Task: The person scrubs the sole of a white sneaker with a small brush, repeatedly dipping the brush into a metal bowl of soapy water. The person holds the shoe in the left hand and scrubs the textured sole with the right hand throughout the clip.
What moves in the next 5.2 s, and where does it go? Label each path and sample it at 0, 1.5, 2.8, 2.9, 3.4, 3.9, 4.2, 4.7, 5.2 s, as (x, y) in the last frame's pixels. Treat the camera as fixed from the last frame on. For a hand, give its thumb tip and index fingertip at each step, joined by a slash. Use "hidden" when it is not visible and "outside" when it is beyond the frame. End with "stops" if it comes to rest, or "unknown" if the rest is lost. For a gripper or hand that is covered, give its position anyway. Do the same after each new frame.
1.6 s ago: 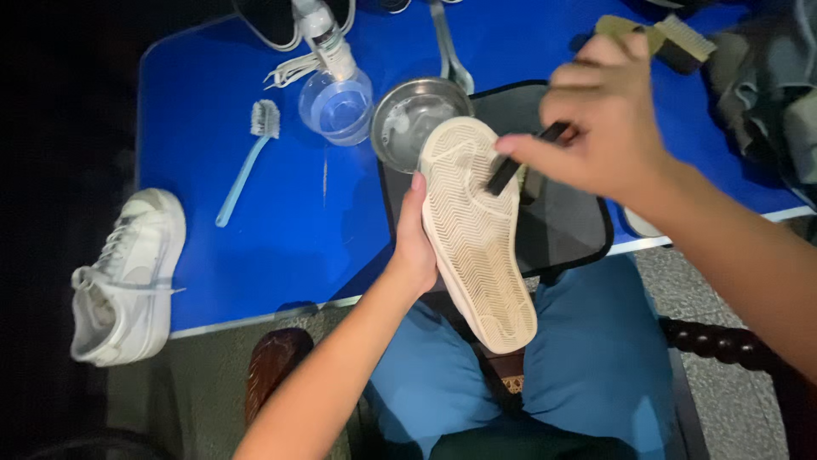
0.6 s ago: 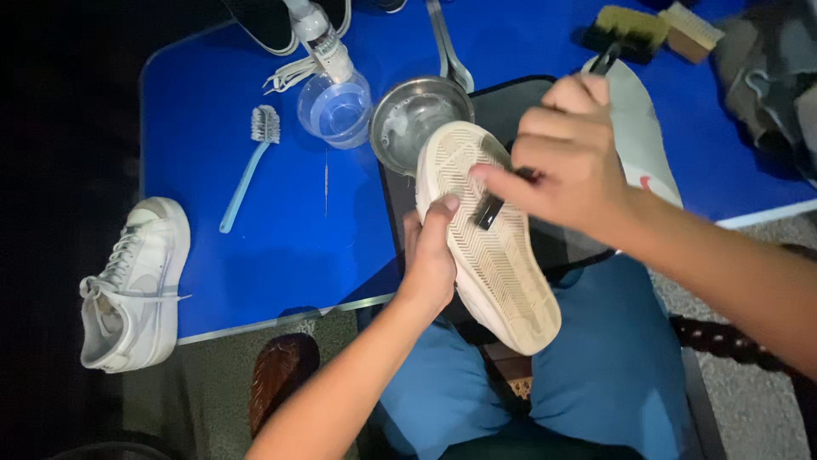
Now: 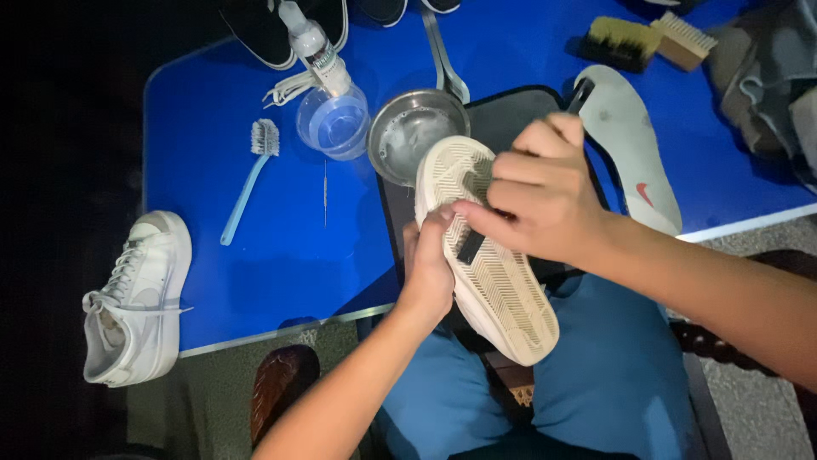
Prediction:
white sneaker with cream sole: (485, 253) (494, 253) (497, 259) (497, 257) (497, 261) (500, 263) stops
small black long-handled brush: (525, 172) (550, 135) (533, 160) (544, 132) (546, 133) (547, 124) (537, 141) (534, 143) (546, 133)
left hand: (448, 213)/(468, 210) (459, 202)/(470, 202) (459, 202)/(484, 201) (458, 200)/(476, 204) (467, 200)/(481, 210) (476, 192)/(463, 220) (478, 189)/(467, 217) (490, 182)/(480, 212) (479, 190)/(471, 218)
right hand: (450, 196)/(514, 211) (494, 134)/(529, 170) (476, 160)/(514, 195) (491, 130)/(535, 167) (497, 129)/(541, 168) (498, 123)/(543, 159) (491, 144)/(533, 176) (485, 145)/(528, 180) (497, 133)/(536, 171)

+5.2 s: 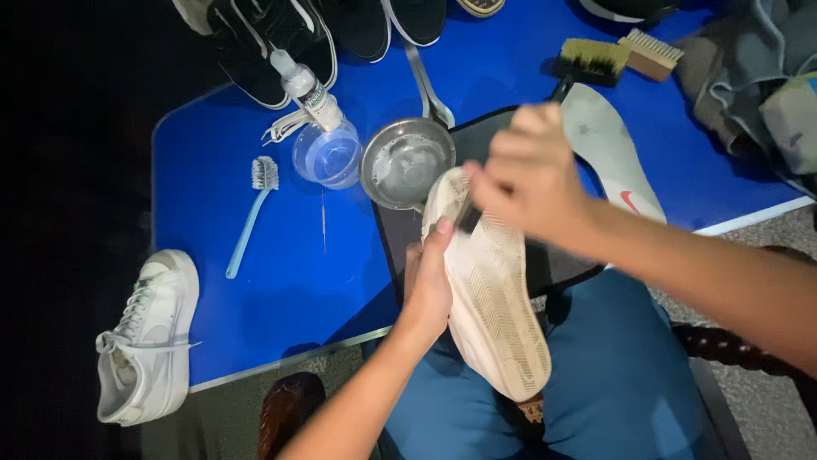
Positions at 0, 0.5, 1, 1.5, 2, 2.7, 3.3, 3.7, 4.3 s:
white sneaker with cream sole: (486, 284) (492, 299) (479, 278) (479, 274) (484, 272) (490, 273) stops
small black long-handled brush: (514, 156) (516, 165) (521, 144) (511, 161) (519, 153) (505, 184) (515, 158) (495, 198) (504, 170)
left hand: (460, 211)/(458, 237) (472, 208)/(471, 235) (455, 215)/(454, 240) (451, 205)/(455, 228) (443, 211)/(459, 230) (430, 219)/(456, 228) (430, 217)/(469, 238) (435, 214)/(462, 232) (442, 224)/(457, 252)
right hand: (469, 159)/(509, 191) (470, 166)/(517, 198) (470, 146)/(516, 177) (452, 171)/(498, 196) (462, 157)/(510, 185) (448, 206)/(486, 225) (459, 175)/(501, 193) (446, 209)/(485, 226) (451, 195)/(494, 208)

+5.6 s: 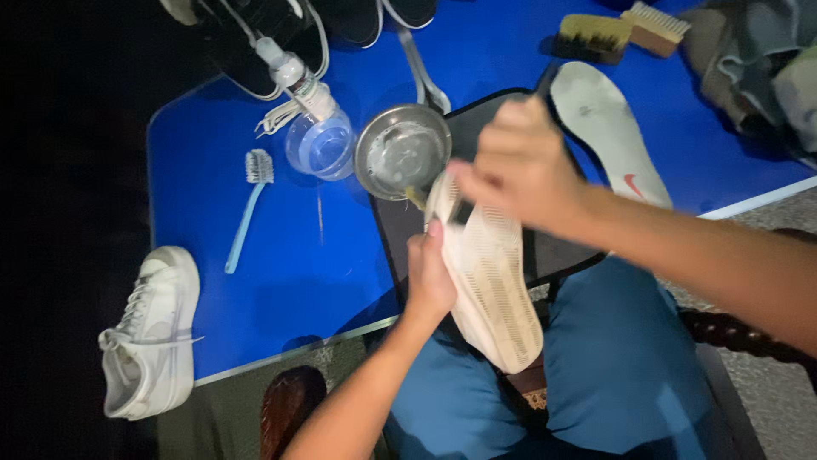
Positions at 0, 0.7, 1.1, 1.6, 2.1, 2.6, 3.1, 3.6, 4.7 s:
small black long-handled brush: (508, 142) (496, 168) (510, 124) (516, 125) (523, 123) (520, 119) (532, 121) (527, 137) (527, 128)
left hand: (440, 223)/(456, 257) (436, 226)/(449, 247) (437, 231)/(454, 246) (443, 226)/(456, 254) (443, 225)/(435, 262) (442, 222)/(432, 258) (434, 234)/(449, 242) (433, 238)/(445, 254) (433, 235)/(436, 254)
right hand: (449, 159)/(496, 182) (441, 189)/(486, 205) (455, 138)/(508, 157) (462, 141)/(514, 159) (466, 140)/(517, 159) (467, 130)/(517, 156) (486, 121)/(536, 152) (476, 147)/(524, 169) (476, 142)/(523, 165)

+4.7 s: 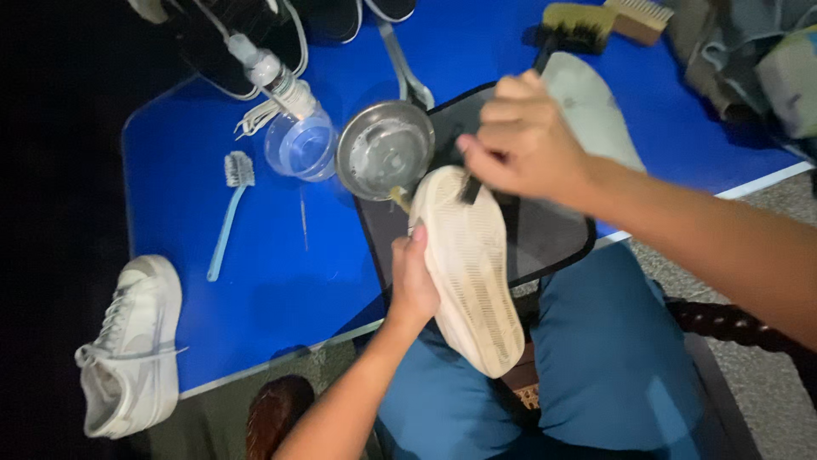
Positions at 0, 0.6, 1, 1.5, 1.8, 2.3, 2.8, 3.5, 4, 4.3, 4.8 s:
white sneaker with cream sole: (467, 271) (467, 271) (467, 272) (466, 268) (460, 269) (461, 267) (438, 250) (412, 242) (421, 241) (418, 240) (405, 238)
small black long-handled brush: (509, 119) (498, 143) (508, 125) (504, 126) (497, 144) (502, 146) (495, 195) (493, 190) (469, 215) (464, 208) (478, 215)
small brush with yellowish bristles: (401, 199) (404, 194) (404, 197) (402, 196) (398, 196) (395, 194) (347, 208) (310, 226) hidden hidden hidden
left hand: (419, 231)/(424, 251) (425, 249)/(424, 232) (420, 221)/(443, 236) (412, 219)/(439, 236) (410, 223)/(445, 222) (409, 224)/(417, 243) (375, 230)/(425, 237) (349, 247)/(386, 263) (331, 210)/(371, 169) (335, 192)/(380, 169) (322, 181)/(376, 165)
right hand: (456, 135)/(506, 158) (448, 164)/(496, 180) (458, 144)/(500, 163) (455, 142)/(496, 163) (442, 160)/(487, 183) (449, 155)/(484, 180) (445, 180)/(489, 207) (448, 173)/(489, 202) (408, 214)/(429, 211) (448, 225)/(403, 209) (477, 223)/(414, 209)

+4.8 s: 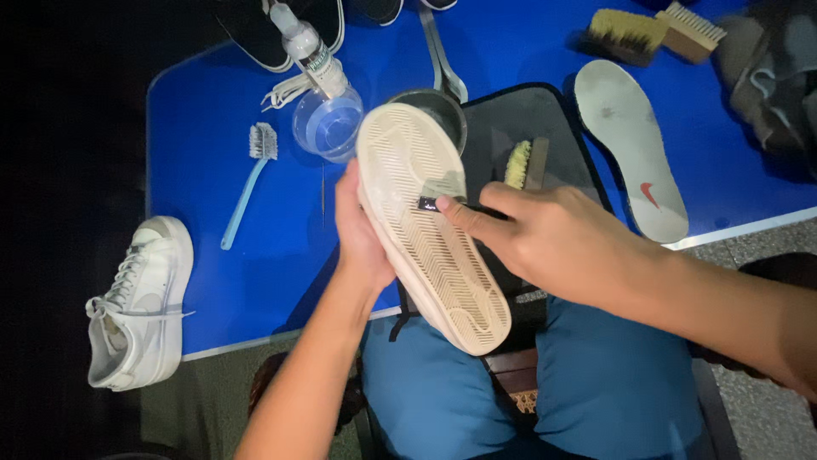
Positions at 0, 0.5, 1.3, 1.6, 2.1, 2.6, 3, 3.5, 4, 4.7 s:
white sneaker with cream sole: (430, 230) (455, 253) (449, 253) (455, 250) (431, 234) (449, 248) (444, 251) (445, 248) (448, 255) (450, 255)
small black long-handled brush: (511, 216) (508, 222) (508, 209) (514, 204) (525, 193) (524, 201) (527, 197) (526, 193) (528, 191) (532, 187)
left hand: (355, 162)/(410, 154) (393, 173)/(454, 181) (388, 172)/(440, 174) (394, 178)/(442, 175) (365, 170)/(419, 161) (396, 184)/(431, 189) (395, 188)/(436, 184) (397, 181)/(440, 178) (405, 189)/(451, 193) (404, 190)/(447, 185)
right hand: (507, 224)/(448, 202) (494, 226)/(445, 207) (480, 203)/(441, 189) (478, 203)/(447, 189) (486, 196)/(458, 182) (487, 203)/(459, 186) (485, 196)/(462, 185) (489, 193)/(464, 177) (490, 192)/(465, 179) (489, 182)/(466, 171)

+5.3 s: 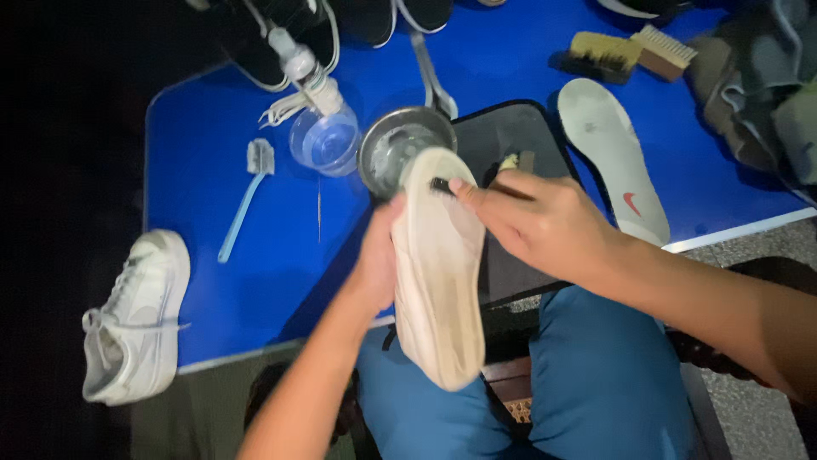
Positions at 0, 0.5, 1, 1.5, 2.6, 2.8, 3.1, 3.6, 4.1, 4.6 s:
white sneaker with cream sole: (439, 267) (444, 274) (451, 282) (431, 265) (430, 257) (436, 262) (445, 267) (449, 270) (461, 274) (472, 283)
small black long-handled brush: (520, 199) (518, 197) (522, 192) (526, 192) (516, 192) (517, 193) (516, 197) (537, 137) (520, 132) (502, 151)
left hand: (402, 198)/(446, 202) (409, 200)/(452, 205) (428, 216)/(463, 224) (392, 209)/(425, 205) (389, 192)/(431, 191) (394, 199)/(434, 206) (405, 198)/(447, 197) (407, 208)/(451, 212) (434, 208)/(471, 200) (437, 220)/(473, 219)
right hand: (476, 198)/(459, 190) (475, 196)/(455, 186) (473, 186)/(461, 184) (483, 190)/(462, 180) (471, 187)/(453, 182) (474, 189)/(456, 185) (473, 196)/(455, 191) (491, 152)/(475, 154) (453, 176)/(493, 177) (428, 208)/(485, 207)

